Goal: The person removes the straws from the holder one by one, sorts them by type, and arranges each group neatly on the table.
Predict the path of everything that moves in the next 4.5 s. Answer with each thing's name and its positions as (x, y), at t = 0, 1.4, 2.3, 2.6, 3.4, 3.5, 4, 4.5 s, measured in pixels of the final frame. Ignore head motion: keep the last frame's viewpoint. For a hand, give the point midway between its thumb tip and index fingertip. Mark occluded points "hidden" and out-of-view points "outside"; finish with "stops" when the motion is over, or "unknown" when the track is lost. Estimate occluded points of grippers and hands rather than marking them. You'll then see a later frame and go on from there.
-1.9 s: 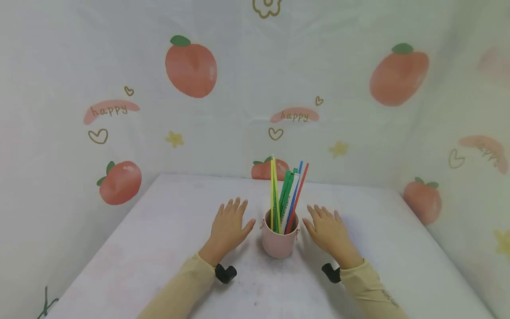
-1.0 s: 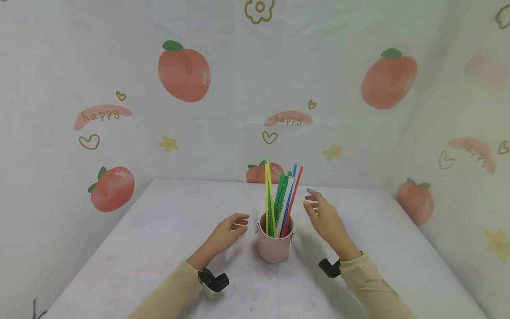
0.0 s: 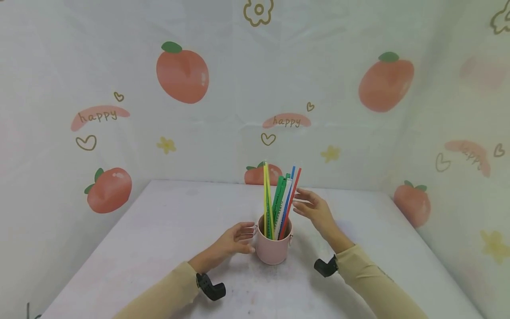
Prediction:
left hand: (252, 237) (256, 241) (258, 244) stops
right hand: (293, 197) (287, 206) stops

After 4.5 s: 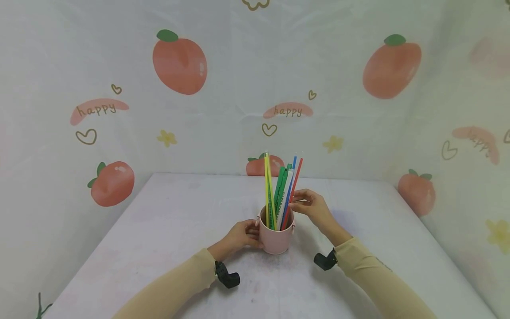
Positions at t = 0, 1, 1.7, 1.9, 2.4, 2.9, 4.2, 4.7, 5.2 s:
red straw: (292, 195) (292, 194) (293, 195) (293, 195) (295, 195) (306, 182) (310, 194) (305, 211) (302, 219)
right hand: (288, 201) (289, 202) (290, 201) (290, 201) (290, 200) (304, 182) (309, 185) (303, 201) (300, 211)

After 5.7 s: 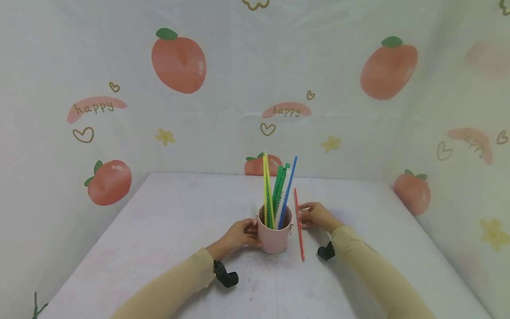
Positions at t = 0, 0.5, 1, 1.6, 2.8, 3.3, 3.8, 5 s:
right hand: (297, 214) (296, 216) (296, 216) (296, 216) (297, 216) (296, 216) (298, 213) (290, 186)

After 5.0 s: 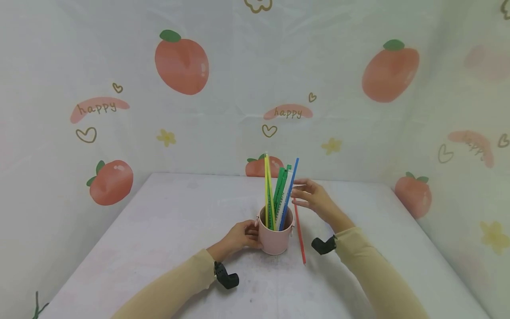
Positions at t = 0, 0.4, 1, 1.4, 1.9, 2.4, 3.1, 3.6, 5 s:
blue straw: (289, 194) (289, 194) (289, 194) (289, 195) (289, 195) (292, 192) (303, 184) (321, 170) (316, 193)
right hand: (291, 188) (287, 197) (286, 202) (286, 202) (285, 203) (289, 200) (302, 186) (320, 172) (316, 191)

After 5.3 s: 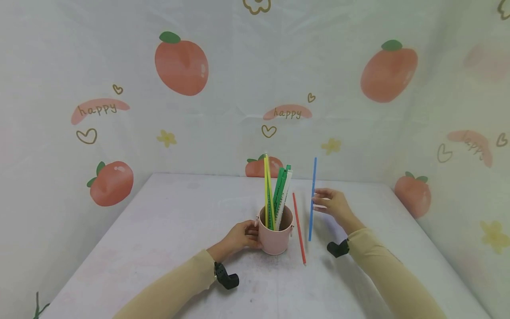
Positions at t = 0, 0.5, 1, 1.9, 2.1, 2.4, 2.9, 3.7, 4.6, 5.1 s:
blue straw: (312, 199) (309, 206) (307, 213) (304, 222) stops
right hand: (312, 196) (309, 199) (306, 204) (303, 216) stops

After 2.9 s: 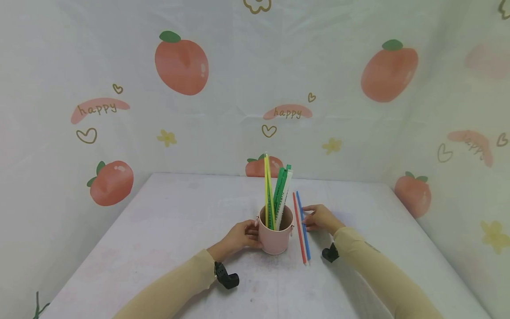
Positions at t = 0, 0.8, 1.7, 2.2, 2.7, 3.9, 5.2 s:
right hand: (303, 218) (302, 218) (303, 218) (302, 218) (302, 218) (304, 196) (280, 184)

